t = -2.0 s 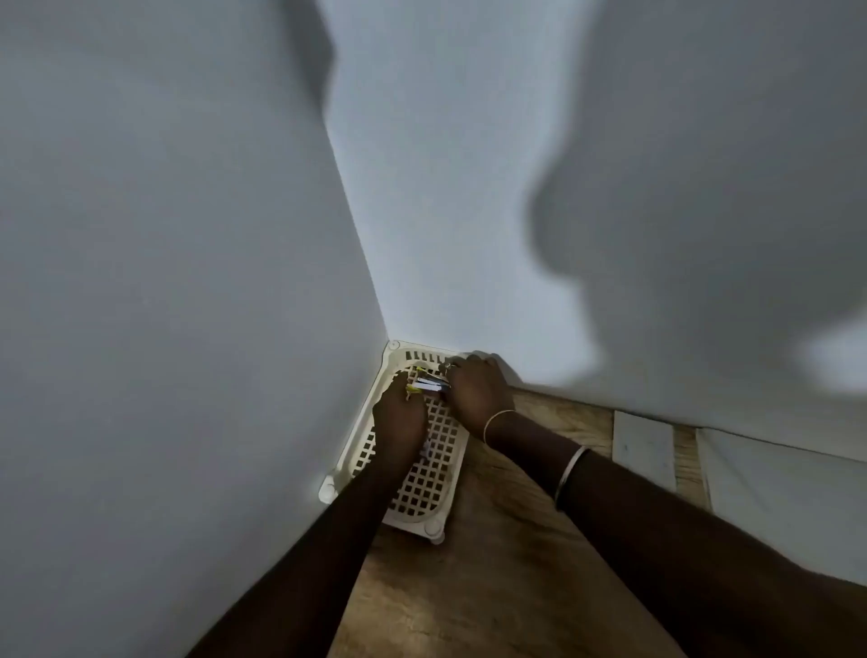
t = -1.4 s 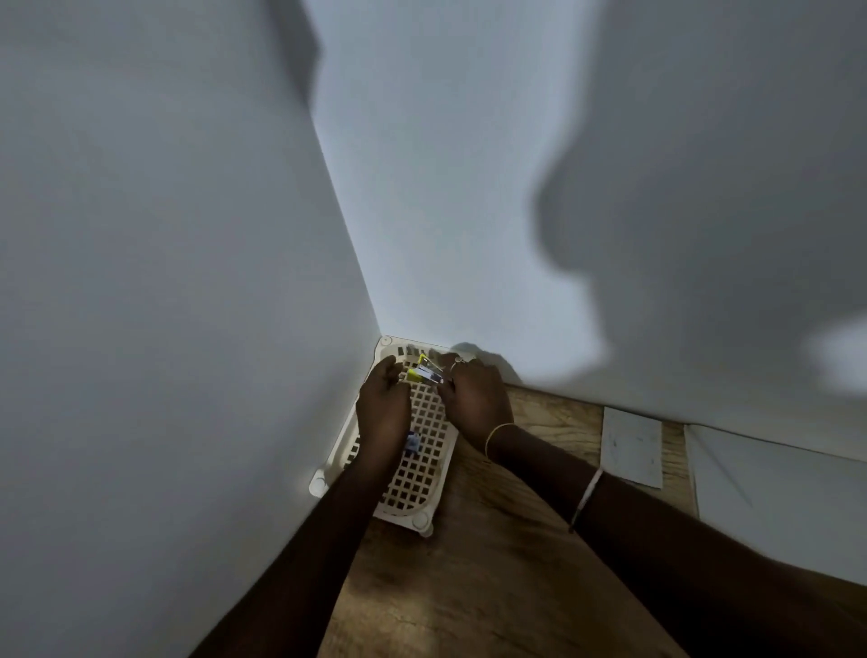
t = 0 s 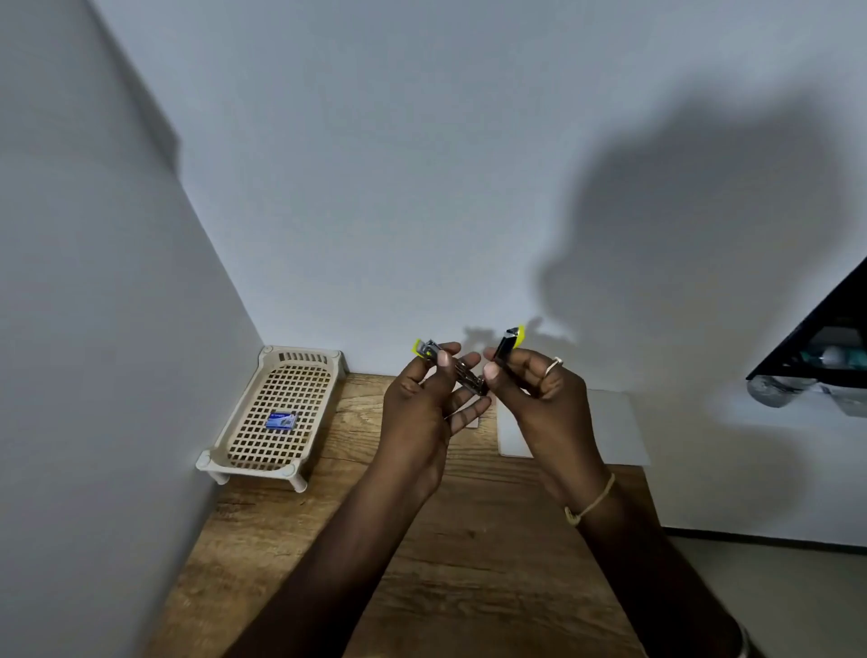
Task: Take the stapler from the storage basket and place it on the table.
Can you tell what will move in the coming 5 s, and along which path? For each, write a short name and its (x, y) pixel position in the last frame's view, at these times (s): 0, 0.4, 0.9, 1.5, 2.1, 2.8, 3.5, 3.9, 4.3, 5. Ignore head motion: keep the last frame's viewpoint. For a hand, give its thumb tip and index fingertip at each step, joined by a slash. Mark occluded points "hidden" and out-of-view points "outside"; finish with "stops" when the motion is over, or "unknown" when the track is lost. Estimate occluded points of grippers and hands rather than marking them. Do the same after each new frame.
metal stapler with yellow tips: (474, 374) (488, 363) (457, 376) (435, 392) (431, 405) (431, 400) (451, 368) (472, 424) (474, 475) (482, 514)
left hand: (449, 353)/(462, 350) (433, 346)/(444, 336) (426, 350)/(434, 340) (412, 357)/(428, 350) (415, 371)/(431, 366) (424, 382)/(434, 366) (416, 348)/(422, 344) (429, 427)/(422, 414) (441, 487)/(436, 467) (445, 530)/(441, 511)
right hand: (487, 367)/(483, 354) (487, 377)/(493, 355) (496, 355)/(492, 341) (413, 334)/(379, 332) (412, 357)/(408, 365) (442, 360)/(441, 369) (469, 392)/(478, 368) (500, 438)/(504, 412) (502, 492)/(503, 472) (502, 534)/(502, 510)

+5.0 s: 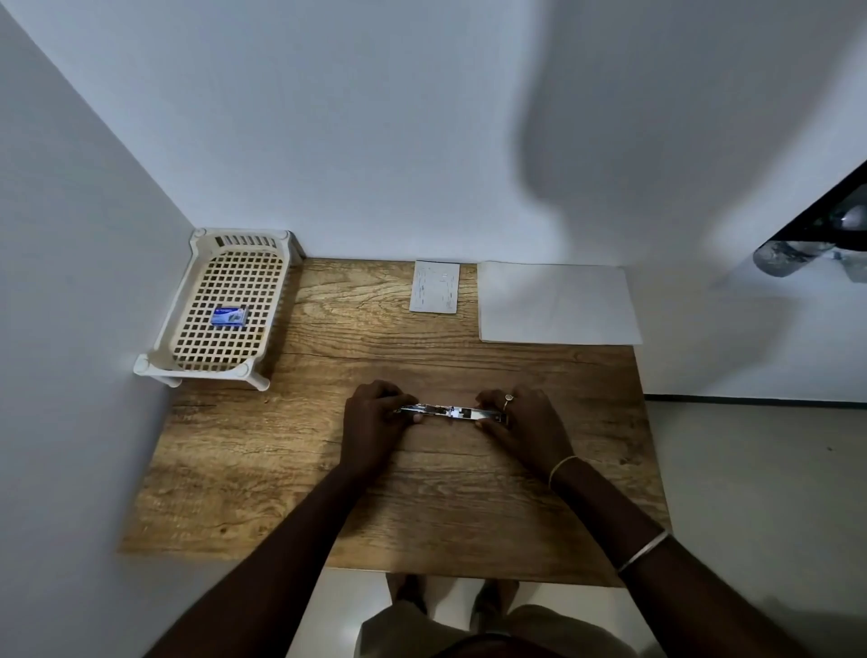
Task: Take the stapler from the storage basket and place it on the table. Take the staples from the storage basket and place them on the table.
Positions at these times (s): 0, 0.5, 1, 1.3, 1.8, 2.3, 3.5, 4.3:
small blue staple box: (229, 316) (229, 316) (229, 316) (229, 316) (220, 314) (245, 294) (430, 324) (448, 307)
left hand: (420, 420)/(415, 403) (420, 415)/(404, 379) (304, 351)/(301, 334) (235, 333)/(235, 314) (194, 328)/(202, 310) (237, 302)/(221, 282) (426, 327)/(410, 324) (447, 309)/(429, 298)
right hand: (479, 422)/(480, 398) (474, 416)/(481, 386) (376, 367)/(384, 344) (298, 342)/(305, 319) (234, 319)/(240, 307) (261, 302)/(269, 274) (466, 339)/(463, 327) (473, 335)/(476, 317)

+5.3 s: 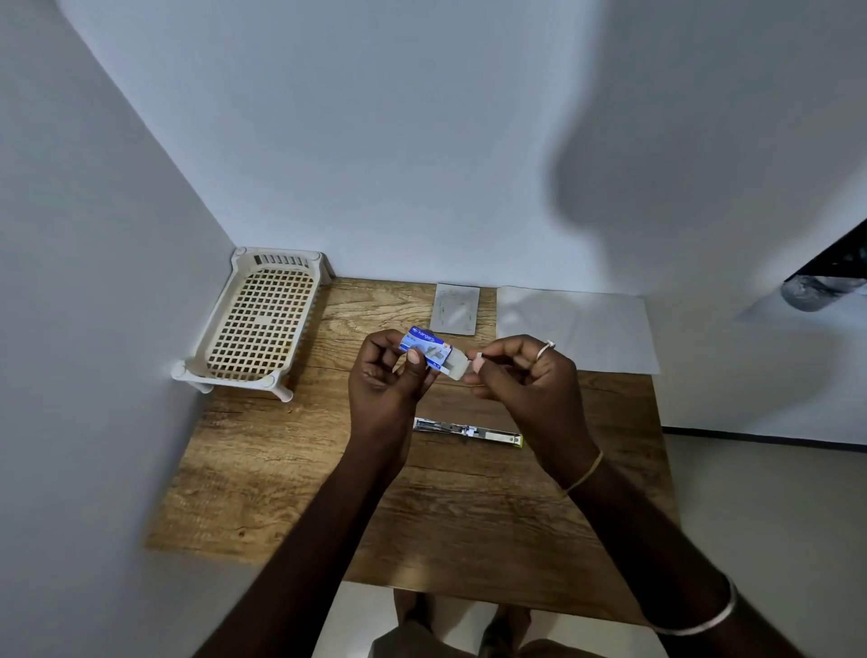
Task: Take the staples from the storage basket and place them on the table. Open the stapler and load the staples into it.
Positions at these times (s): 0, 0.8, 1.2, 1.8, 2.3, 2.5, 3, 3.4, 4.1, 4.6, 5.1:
metal stapler with yellow tips: (466, 431) (466, 431) (466, 431) (466, 431) (424, 427) (421, 428) (424, 430) (433, 429) (434, 394) (426, 353) (419, 328)
small blue staple box: (428, 349) (398, 415) (358, 449) (356, 452) (351, 457) (351, 457) (351, 457) (351, 457) (351, 457) hidden hidden
strip of staples: hidden hidden (372, 417) (397, 417) (419, 417) (427, 417) (434, 423) (444, 425) (452, 383) (434, 342) (425, 316)
left hand: (420, 349)/(412, 341) (413, 431)/(393, 409) (374, 452)/(353, 449) (391, 449)/(350, 433) (424, 448)/(416, 419) (427, 447)/(420, 415) (432, 434)/(431, 418) (428, 430)/(430, 421) (431, 391)/(429, 385) (417, 344)/(421, 344) (405, 314)/(414, 313)
right hand: (480, 362)/(481, 359) (421, 387)/(421, 383) (378, 420)/(378, 417) (451, 427)/(450, 420) (448, 428)/(441, 407) (434, 424)/(427, 405) (439, 429)/(430, 413) (453, 432)/(443, 415) (455, 387)/(451, 373) (454, 343)/(445, 329) (440, 323)/(428, 306)

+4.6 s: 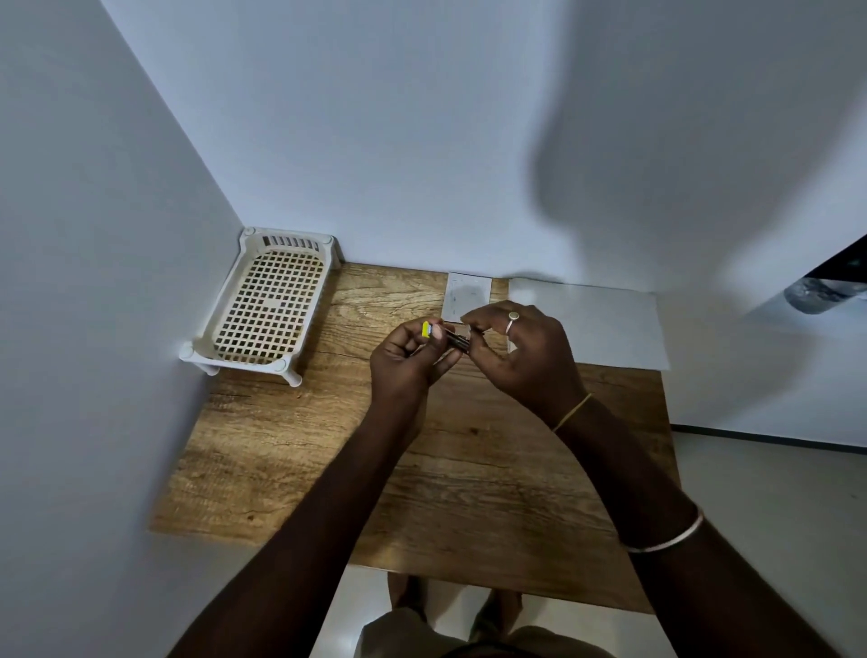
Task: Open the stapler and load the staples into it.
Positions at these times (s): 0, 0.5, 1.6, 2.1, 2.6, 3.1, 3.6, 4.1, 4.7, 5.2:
metal stapler with yellow tips: (455, 341) (447, 319) (456, 291) (476, 297) (470, 293) (471, 297) (481, 304) (481, 309) (488, 307) (496, 304)
strip of staples: (459, 330) (456, 304) hidden hidden hidden hidden hidden hidden hidden hidden
left hand: (440, 332)/(445, 332) (432, 300)/(441, 300) (441, 279)/(449, 273) (448, 281)/(457, 276) (446, 281)/(456, 276) (448, 281)/(458, 278) (450, 286)/(457, 278) (445, 290)/(453, 282) (445, 289)/(451, 281) (439, 285)/(443, 276)
right hand: (480, 332)/(471, 317) (471, 311)/(460, 293) (481, 298)/(460, 278) (485, 299)/(467, 280) (483, 299)/(468, 279) (489, 303)/(469, 289) (488, 316)/(503, 309) (490, 311)/(498, 283) (484, 311)/(484, 292) (494, 324)/(515, 277)

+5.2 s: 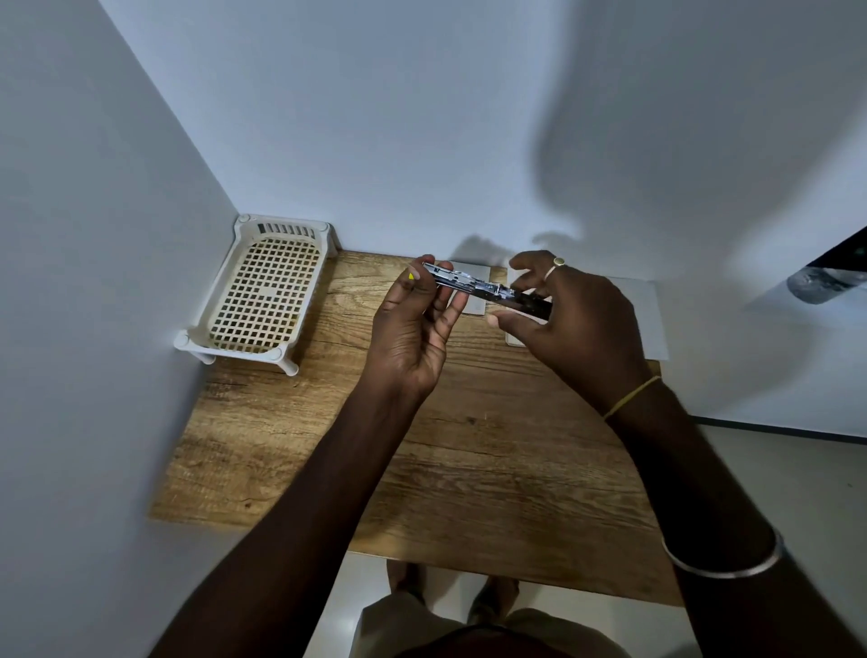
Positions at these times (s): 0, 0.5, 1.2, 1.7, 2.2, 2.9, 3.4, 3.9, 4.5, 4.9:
metal stapler with yellow tips: (486, 290) (493, 284) (472, 264) (483, 270) (478, 269) (499, 367) (495, 414) (494, 422) stops
left hand: (434, 273)/(438, 263) (428, 272)/(429, 261) (458, 272)/(463, 263) (465, 269)/(469, 264) (464, 273)/(472, 252) (484, 388)/(486, 345) (490, 432)/(482, 393) (489, 437)/(481, 407) (490, 433)/(483, 403) (491, 443)/(483, 399)
right hand: (490, 312)/(511, 265) (525, 298)/(550, 260) (492, 276)/(495, 250) (482, 282)/(481, 256) (494, 289)/(500, 256) (509, 384)/(504, 354) (504, 425)/(501, 409) (504, 435)/(501, 421) (508, 435)/(506, 418) (506, 436)/(502, 412)

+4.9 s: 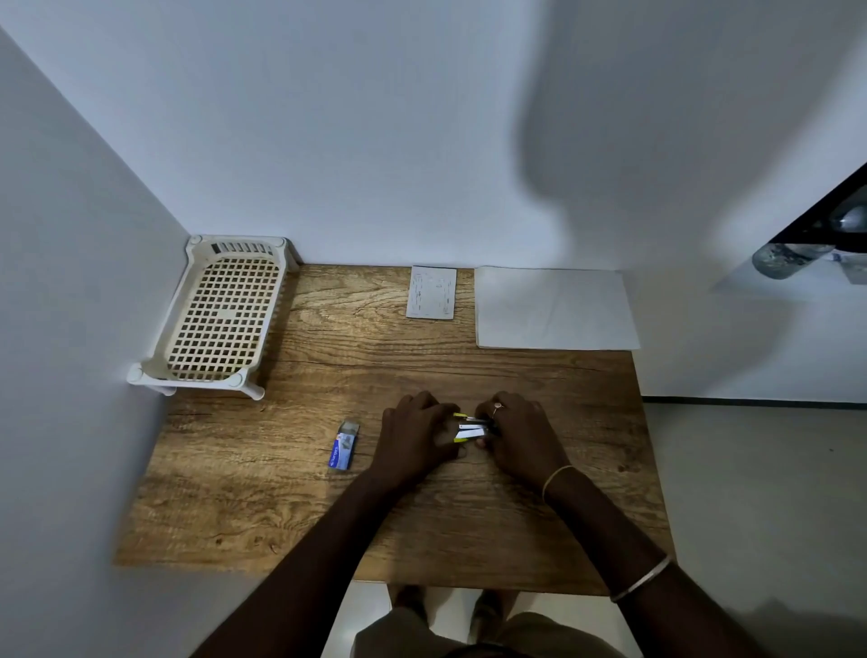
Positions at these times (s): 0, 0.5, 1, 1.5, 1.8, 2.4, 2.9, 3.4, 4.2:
metal stapler with yellow tips: (473, 427) (476, 426) (473, 424) (469, 427) (470, 423) (470, 423) (471, 426) (475, 416) (472, 446)
left hand: (467, 451)/(457, 406) (466, 458)/(453, 397) (466, 456)/(459, 408) (463, 442)/(458, 423) (461, 436)/(457, 417) (464, 442)/(460, 390) (461, 444)/(459, 392) (477, 450)/(458, 392) (436, 425)/(437, 402)
right hand: (482, 442)/(476, 417) (477, 445)/(473, 405) (475, 445)/(471, 414) (481, 439)/(475, 426) (487, 438)/(477, 423) (479, 439)/(476, 406) (477, 439)/(473, 404) (469, 432)/(471, 400) (440, 421)/(477, 419)

